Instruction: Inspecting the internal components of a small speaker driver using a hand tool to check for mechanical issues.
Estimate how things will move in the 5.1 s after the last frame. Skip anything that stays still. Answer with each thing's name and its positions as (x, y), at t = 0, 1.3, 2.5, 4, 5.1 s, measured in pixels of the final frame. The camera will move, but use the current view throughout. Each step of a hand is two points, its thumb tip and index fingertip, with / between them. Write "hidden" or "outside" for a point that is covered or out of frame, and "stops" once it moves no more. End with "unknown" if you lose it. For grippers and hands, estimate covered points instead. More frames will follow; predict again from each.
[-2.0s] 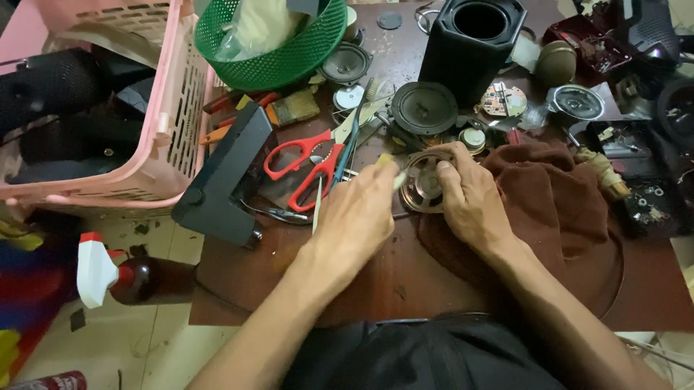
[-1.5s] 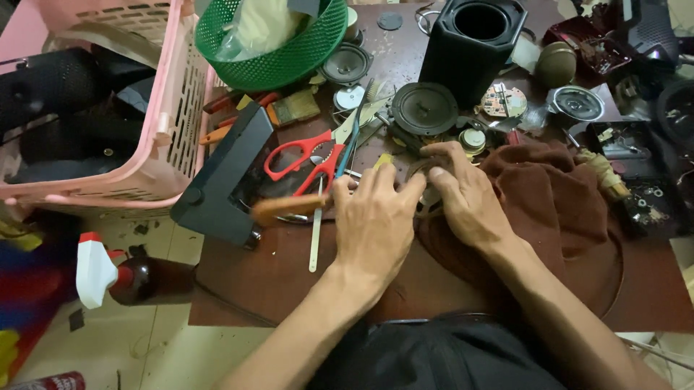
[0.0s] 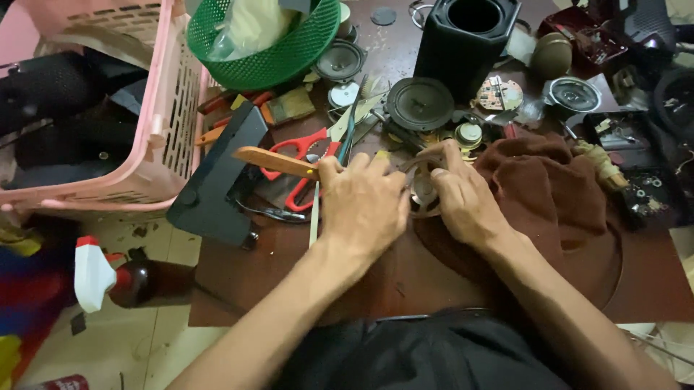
wooden-handled knife: (310, 171) (306, 178) (314, 182) (319, 160) (306, 166)
left hand: (405, 193)/(399, 192) (400, 180)/(391, 181) (408, 185)/(403, 206) (399, 187)/(399, 193) (395, 171)/(387, 167)
right hand: (432, 169)/(418, 151) (400, 213)/(424, 138) (410, 212)/(428, 146) (406, 212)/(428, 149) (414, 203)/(434, 141)

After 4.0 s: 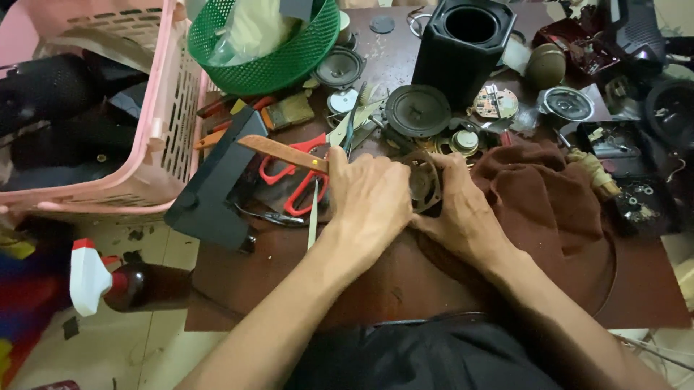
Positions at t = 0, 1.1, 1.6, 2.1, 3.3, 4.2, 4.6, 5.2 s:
wooden-handled knife: (319, 165) (306, 171) (310, 182) (317, 184) (307, 185) (309, 170) (314, 173) (310, 179)
left hand: (398, 192)/(397, 198) (393, 176)/(385, 172) (399, 184)/(393, 180) (403, 189)/(400, 191) (397, 186)/(391, 182) (389, 182)/(391, 180) (390, 186)/(396, 186) (399, 190)/(397, 189)
right hand: (404, 217)/(426, 155) (412, 208)/(432, 147) (424, 202)/(431, 136) (435, 196)/(428, 138) (432, 199)/(432, 137) (433, 203)/(433, 170) (430, 200)/(426, 167) (428, 202)/(430, 173)

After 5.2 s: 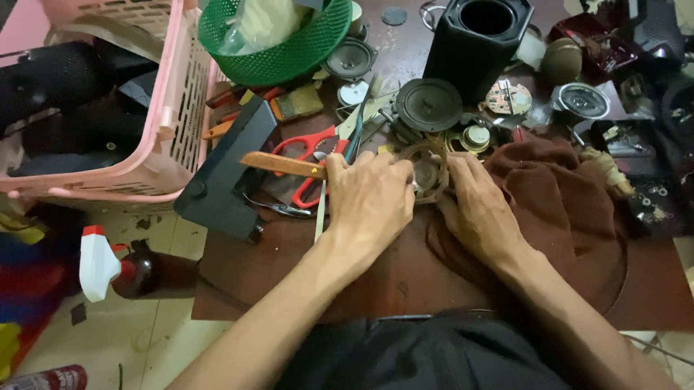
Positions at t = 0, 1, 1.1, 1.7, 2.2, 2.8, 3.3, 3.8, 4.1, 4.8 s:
wooden-handled knife: (319, 171) (313, 178) (315, 185) (318, 169) (318, 175) (313, 177) (315, 177) (317, 177) (321, 178) (322, 185)
right hand: (437, 198)/(440, 168) (431, 199)/(445, 172) (431, 197)/(448, 172) (433, 197)/(448, 176) (441, 200)/(435, 146) (434, 201)/(438, 170) (430, 202)/(440, 170) (433, 198)/(447, 170) (436, 194)/(456, 173) (434, 194)/(454, 171)

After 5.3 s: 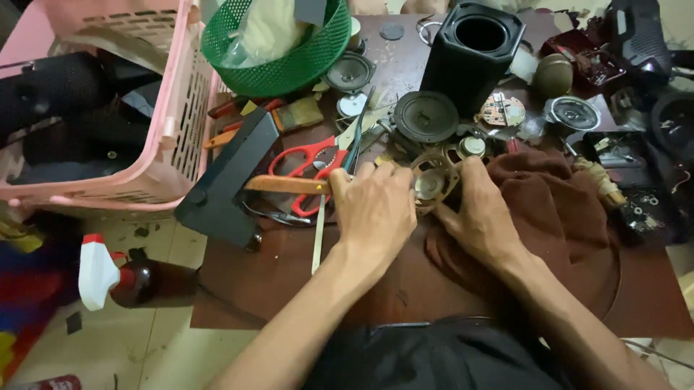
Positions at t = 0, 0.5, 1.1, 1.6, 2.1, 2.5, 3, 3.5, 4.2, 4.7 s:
wooden-handled knife: (322, 187) (317, 190) (315, 202) (311, 196) (311, 200) (310, 209) (308, 210) (303, 201) stops
left hand: (409, 194)/(406, 189) (399, 188)/(398, 192) (402, 206)/(400, 205) (395, 198)/(391, 193) (395, 199)/(390, 197) (397, 208)/(394, 206) (396, 208)/(393, 206) (390, 201)/(383, 202) stops
right hand: (431, 204)/(451, 180) (431, 199)/(453, 180) (431, 200)/(451, 177) (430, 200)/(449, 178) (433, 202)/(449, 178) (433, 203)/(453, 180) (431, 200)/(453, 182) (433, 218)/(435, 145) (434, 203)/(439, 195) (436, 203)/(440, 195)

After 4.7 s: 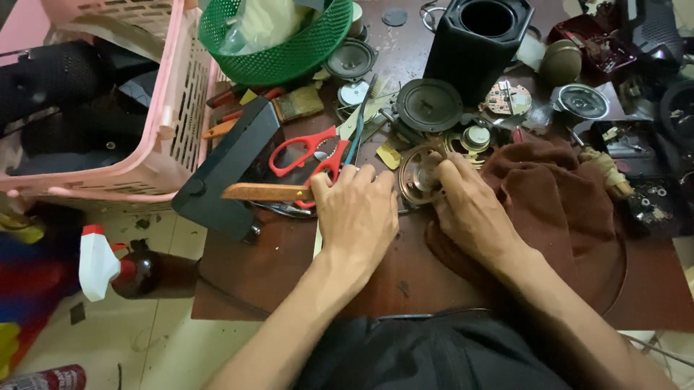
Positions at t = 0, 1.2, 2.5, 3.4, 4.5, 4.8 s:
left hand: (390, 194)/(385, 195) (389, 189)/(384, 186) (388, 191)/(384, 188) (386, 178)/(380, 178) (395, 193)/(388, 189) (393, 200)/(387, 197)
right hand: (438, 195)/(443, 186) (435, 195)/(431, 178) (424, 194)/(426, 130) (425, 191)/(435, 120) (438, 167)/(421, 154) (439, 165)/(420, 154)

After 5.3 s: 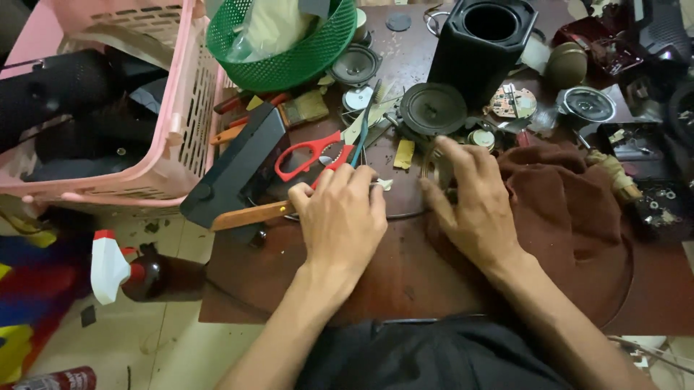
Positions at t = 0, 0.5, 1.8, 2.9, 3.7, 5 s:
wooden-handled knife: (291, 207) (300, 247) (321, 246) (323, 237) (323, 257) (327, 248)
small brass-colored speaker frame: (437, 179) (415, 193) stops
left hand: (379, 191)/(373, 183) (371, 188)/(363, 193) (378, 202)/(379, 201) (375, 199)/(379, 194) (378, 207)/(374, 205) (386, 195)/(379, 198)
right hand: (424, 180)/(441, 134) (397, 226)/(396, 172) (414, 206)/(415, 165) (417, 206)/(415, 167) (417, 206)/(418, 164) (414, 200)/(419, 160)

